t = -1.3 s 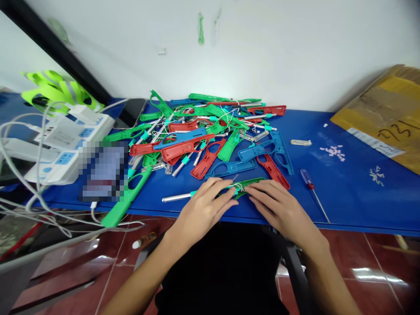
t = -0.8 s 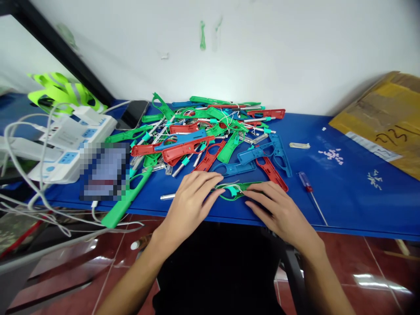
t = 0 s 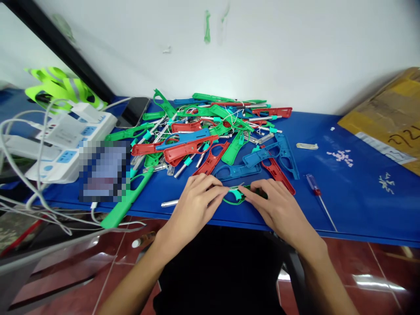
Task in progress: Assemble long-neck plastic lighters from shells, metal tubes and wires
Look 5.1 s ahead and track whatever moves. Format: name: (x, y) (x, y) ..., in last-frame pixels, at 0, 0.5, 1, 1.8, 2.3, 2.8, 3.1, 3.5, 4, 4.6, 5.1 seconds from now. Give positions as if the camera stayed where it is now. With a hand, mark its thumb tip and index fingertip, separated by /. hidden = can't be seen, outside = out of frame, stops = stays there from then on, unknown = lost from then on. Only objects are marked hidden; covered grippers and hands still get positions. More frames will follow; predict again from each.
green lighter body with metal tube and wires: (235, 194) (236, 195) (235, 196) (237, 189) (236, 192) (246, 186) (244, 193) (244, 194) (237, 199) (244, 198) (242, 199)
small clear gas tank: hidden hidden hidden hidden (261, 136) (279, 178) (264, 184) (260, 182) (278, 173) (324, 165) (356, 159)
left hand: (225, 193)/(230, 192) (224, 194)/(232, 193) (226, 196)/(229, 195) (228, 202)/(228, 188) (212, 196)/(215, 181) (249, 196)/(245, 176) (243, 202)/(243, 186) (239, 205)/(241, 192) (233, 166)/(236, 154) (228, 205)/(240, 202) (228, 204)/(239, 200)
right hand: (250, 198)/(238, 189) (250, 199)/(236, 190) (246, 199)/(235, 188) (263, 138)/(258, 138) (267, 138)/(261, 134) (267, 180)/(270, 163) (262, 179)/(265, 183) (261, 186)/(256, 179) (280, 179)/(273, 168) unknown

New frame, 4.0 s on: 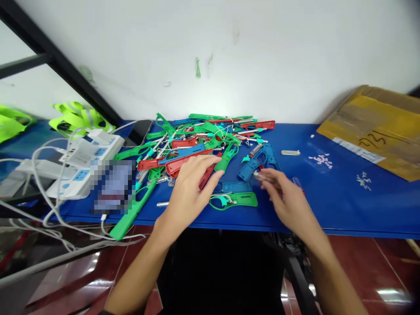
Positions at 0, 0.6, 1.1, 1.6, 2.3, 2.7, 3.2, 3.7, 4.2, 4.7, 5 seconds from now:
small clear gas tank: (263, 177) (303, 167) (331, 160) (322, 156) (251, 184) (237, 196) stops
left hand: (221, 173)/(224, 163) (222, 208)/(231, 205) (222, 207)/(231, 203) (222, 204)/(229, 197) (223, 192)/(226, 193) (220, 194)/(225, 197) (224, 198)/(229, 199) stops

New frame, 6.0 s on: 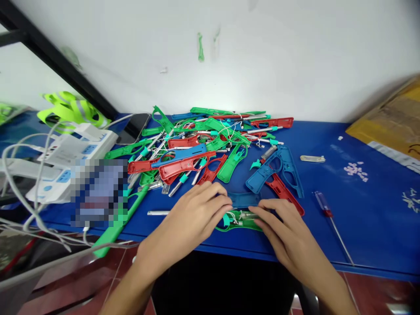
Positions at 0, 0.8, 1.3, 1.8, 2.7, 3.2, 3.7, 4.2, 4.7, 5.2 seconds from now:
green lighter body with metal tube and wires: (232, 220) (229, 221) (229, 225) (228, 224) (225, 224) (225, 225) (221, 226) (224, 224) stops
small clear gas tank: (249, 215) (246, 215) (245, 211) (245, 210) (242, 211) (240, 212) (238, 218) (237, 215) (242, 214) (238, 216)
left hand: (230, 208)/(233, 208) (222, 203)/(220, 215) (229, 209)/(233, 206) (227, 211)/(232, 207) (227, 210)/(232, 208) (225, 210)/(233, 198) (225, 212)/(231, 200) (225, 209)/(226, 212) (229, 212)/(232, 209) (227, 211)/(231, 214)
right hand: (259, 220)/(249, 209) (254, 222)/(247, 213) (257, 213)/(245, 205) (257, 215)/(245, 205) (255, 215)/(241, 205) (254, 216)/(240, 208) (253, 219)/(237, 213) (251, 220)/(236, 214) (257, 218)/(241, 212) (251, 220)/(238, 211)

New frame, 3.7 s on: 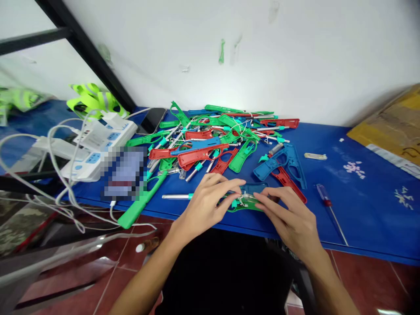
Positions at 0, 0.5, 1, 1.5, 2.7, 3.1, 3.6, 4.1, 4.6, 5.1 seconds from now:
left hand: (238, 194)/(245, 183) (239, 192)/(240, 193) (242, 195)/(245, 192) (240, 194)/(243, 196) (230, 213)/(231, 197) (230, 212)/(231, 194) (230, 213)/(230, 198) (231, 211)/(231, 197) stops
right hand: (262, 202)/(251, 193) (260, 204)/(249, 196) (266, 201)/(254, 193) (261, 203)/(251, 192) (259, 205)/(253, 198) (261, 205)/(252, 197) (261, 205)/(252, 197) (263, 203)/(254, 196) (260, 206)/(253, 197) (268, 217)/(260, 201)

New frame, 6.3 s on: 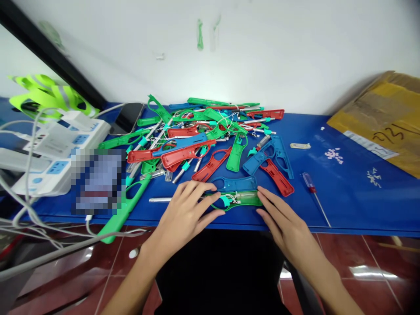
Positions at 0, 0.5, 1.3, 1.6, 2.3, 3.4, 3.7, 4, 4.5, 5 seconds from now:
green lighter body with metal tube and wires: (228, 200) (224, 202) (222, 200) (223, 201) (221, 201) (224, 198) (222, 200) (222, 200) (228, 200) (218, 197)
green plastic shell half: (237, 152) (237, 152) (237, 152) (237, 152) (237, 152) (237, 152) (240, 144) (249, 142) (240, 224) (241, 206)
left hand: (222, 210)/(221, 197) (220, 213)/(219, 196) (213, 209)/(214, 198) (213, 209)/(214, 198) (212, 209)/(211, 199) (207, 207)/(211, 195) (178, 191)/(184, 185) (175, 193)/(182, 190) (221, 249)/(224, 211) (199, 221)/(201, 203)
right hand: (261, 212)/(255, 189) (238, 214)/(230, 199) (231, 209)/(227, 196) (230, 208)/(227, 197) (229, 209)/(228, 197) (253, 177)/(249, 167) (221, 163)/(236, 154) (262, 147)/(262, 152) (262, 215)/(261, 230) (253, 215)/(244, 194)

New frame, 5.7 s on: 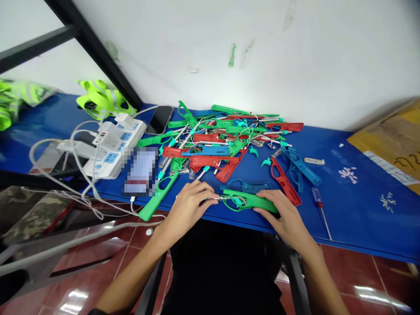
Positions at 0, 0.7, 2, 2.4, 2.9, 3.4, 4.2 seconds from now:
green lighter body with metal tube and wires: (230, 202) (236, 201) (239, 202) (241, 200) (230, 202) (229, 200) (231, 197)
green plastic shell half: (251, 201) (265, 203) (229, 206) (238, 208) (240, 204) (236, 201) (236, 201)
right hand: (257, 208)/(255, 196) (267, 208)/(272, 200) (223, 211)/(216, 213) (235, 217)/(233, 197) (250, 211)/(242, 195) (245, 206)/(238, 194) (248, 205)/(239, 193)

